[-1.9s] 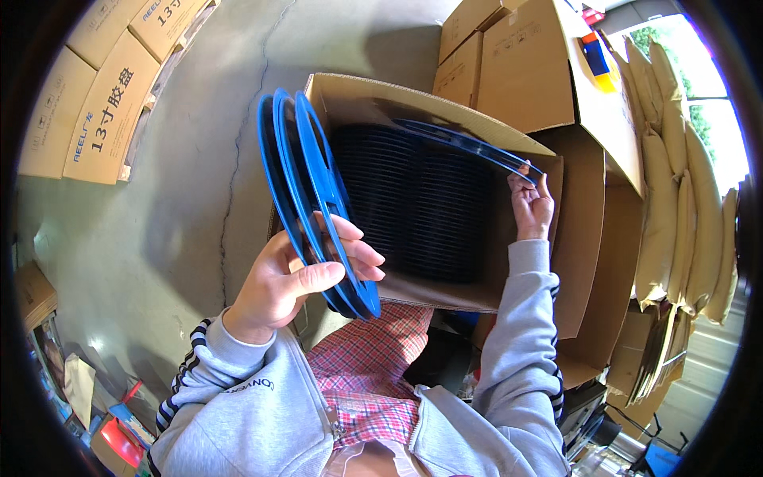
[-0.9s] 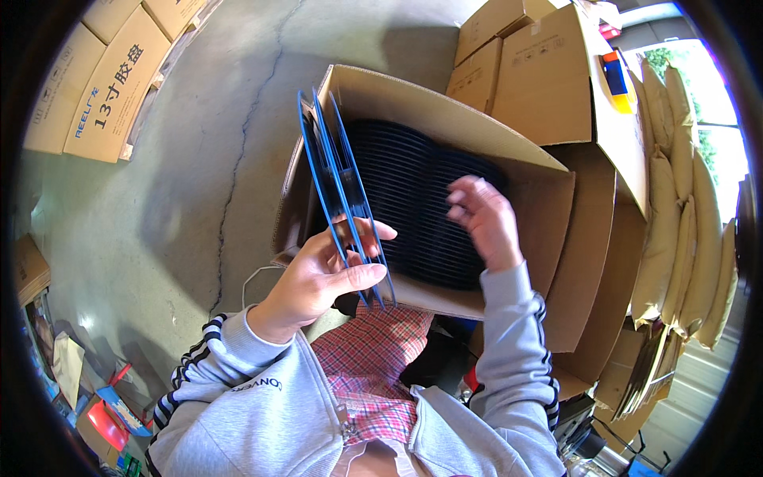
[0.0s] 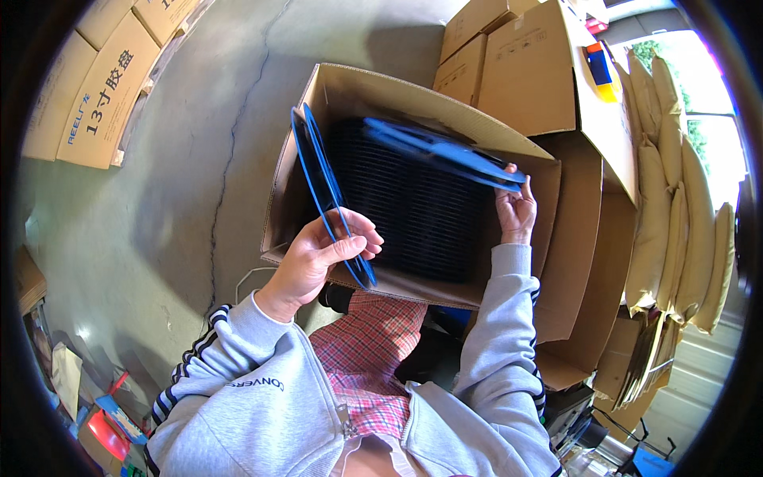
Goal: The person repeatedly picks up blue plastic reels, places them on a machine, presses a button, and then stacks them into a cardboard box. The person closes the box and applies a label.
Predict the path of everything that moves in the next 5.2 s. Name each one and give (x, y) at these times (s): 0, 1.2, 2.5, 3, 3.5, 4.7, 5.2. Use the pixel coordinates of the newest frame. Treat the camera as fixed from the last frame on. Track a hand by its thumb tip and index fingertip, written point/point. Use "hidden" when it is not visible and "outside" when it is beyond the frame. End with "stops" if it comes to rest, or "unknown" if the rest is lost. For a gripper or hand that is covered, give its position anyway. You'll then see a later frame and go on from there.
blue plastic reel: (327, 194) (332, 188) outside hidden hidden hidden hidden
cardboard box of reels: (408, 191) (408, 191) hidden (414, 202) (409, 204) (275, 157) (271, 165)
left hand: (363, 241)/(369, 230) (379, 263)/(392, 233) outside/(417, 474) (300, 123)/(274, 89) (265, 177)/(247, 186) (154, 202)/(146, 209) (162, 204)/(154, 213)
right hand: (530, 176)/(512, 165) (379, 281)/(378, 252) outside (429, 455)/(434, 452) (522, 240)/(534, 244) (415, 172)/(427, 178) (422, 167)/(433, 171)

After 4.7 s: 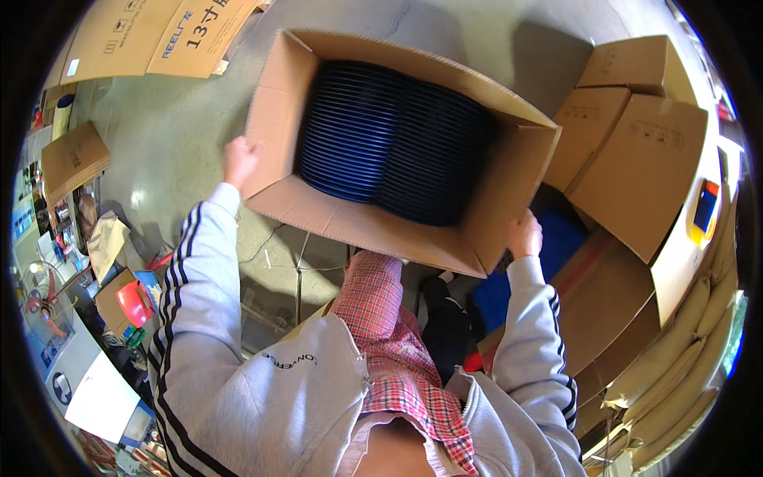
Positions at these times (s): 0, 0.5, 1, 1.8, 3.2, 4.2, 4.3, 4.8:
cardboard box of reels: (396, 149) (390, 156) (394, 167) (388, 165) (365, 158) (386, 168) stops
left hand: (259, 141)/(249, 144) (270, 151)/(259, 156) (265, 148)/(255, 149) (264, 142)/(259, 134) (264, 148)/(257, 138) stops
right hand: (511, 212)/(518, 218) (518, 203)/(526, 208) (515, 201)/(520, 207) (520, 200)/(525, 205) (467, 105)/(461, 97) (446, 233)/(433, 223) (447, 233)/(434, 223) (450, 235)/(438, 226)

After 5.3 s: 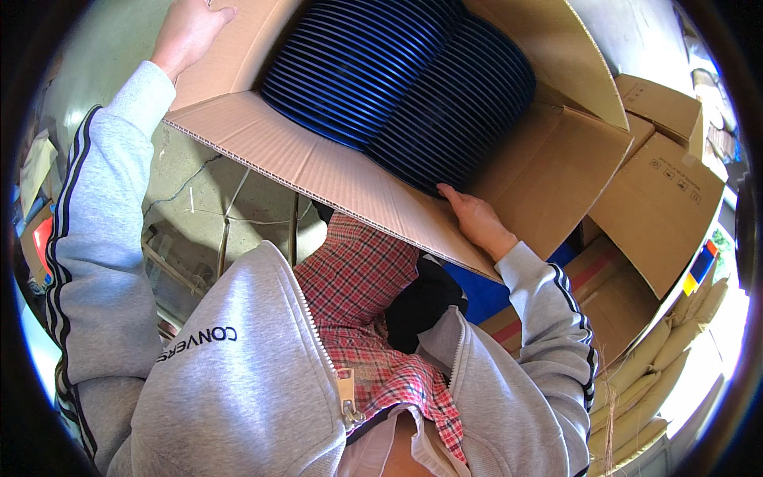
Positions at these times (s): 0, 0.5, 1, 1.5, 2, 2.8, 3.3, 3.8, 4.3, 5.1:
right hand: (461, 211)/(441, 187) (459, 210)/(443, 186) (461, 211)/(445, 179) (463, 209)/(448, 178) (461, 201)/(454, 165) (461, 190)/(461, 156) (463, 187)/(461, 156) (464, 181)/(467, 148) (467, 173)/(474, 141) (461, 167)/(476, 131)

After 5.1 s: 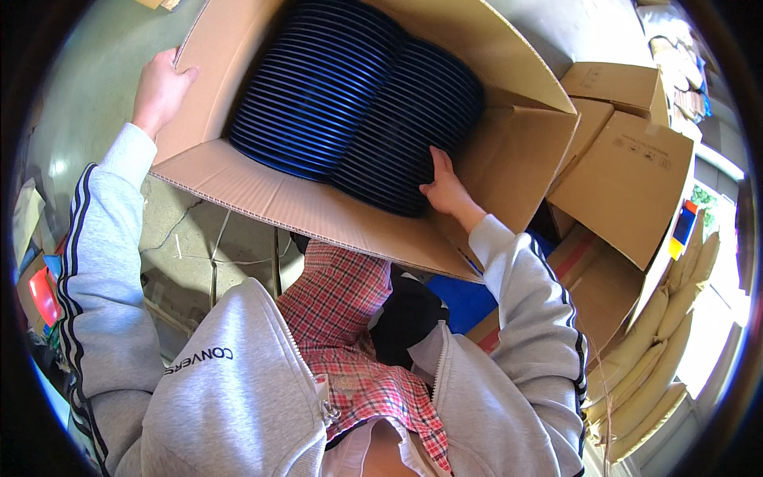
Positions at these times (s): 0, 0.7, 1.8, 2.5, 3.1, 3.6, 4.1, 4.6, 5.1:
cardboard box of reels: (360, 122) (360, 121) (360, 121) (361, 118) (360, 116) (363, 113) (366, 107) stops
right hand: (423, 185)/(432, 147) (434, 169)/(438, 143) (438, 156)/(444, 130) (445, 146)/(451, 122) (451, 138)/(457, 112) (455, 130)/(462, 102) (457, 126)/(462, 100) (458, 120)/(463, 92) (462, 106)/(465, 83)

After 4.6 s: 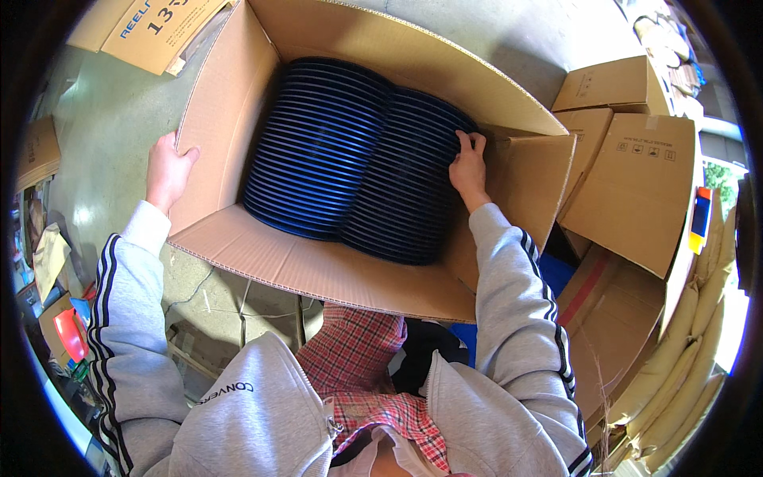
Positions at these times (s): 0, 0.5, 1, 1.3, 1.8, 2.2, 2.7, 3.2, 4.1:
cardboard box of reels: (365, 163) (364, 164) (366, 167) (367, 179) (364, 168) (378, 172) (382, 168) stops
left hand: (195, 148)/(191, 134) (196, 147)/(194, 133) (199, 145)/(196, 131) (197, 134)/(194, 125) (182, 128)/(181, 120) (190, 142)/(184, 138) (200, 171)/(184, 173) (213, 167)/(202, 163) (198, 164)/(189, 156)
right hand: (458, 162)/(459, 132) (460, 147)/(459, 123) (534, 218)/(552, 203) (529, 209)/(531, 204) (525, 214)/(526, 207) (530, 221)/(532, 217) (507, 225)/(511, 220) (517, 236)/(523, 243) (516, 233)/(519, 236)

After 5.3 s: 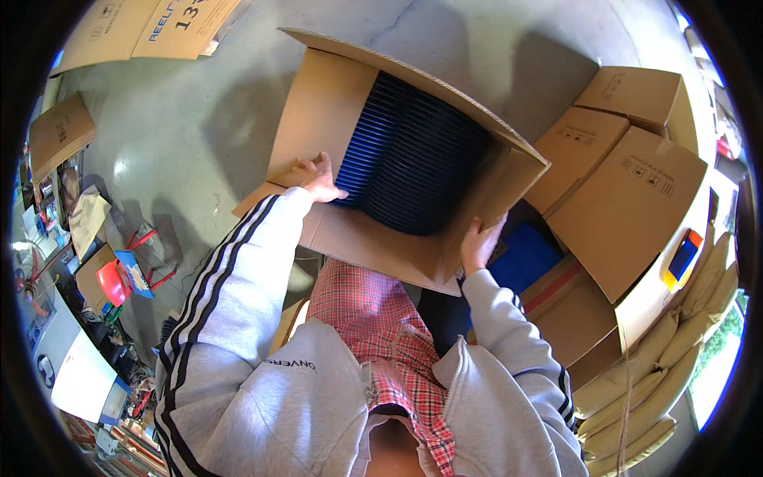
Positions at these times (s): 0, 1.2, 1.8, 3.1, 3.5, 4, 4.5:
cardboard box of reels: (399, 165) (391, 142) (377, 135) (415, 100) (415, 102) (408, 109) (409, 98)
left hand: (346, 198)/(320, 152) (347, 163)/(334, 131) (333, 144)/(331, 115) (377, 127)/(372, 96) (377, 132)/(372, 99) (361, 135)/(357, 104) (391, 127)/(383, 96)
right hand: (477, 219)/(505, 206) (445, 144)/(472, 114) (414, 189)/(437, 154) (531, 80)/(520, 84) (513, 68)/(506, 71) (580, 123)/(601, 102) (678, 257)/(686, 266)

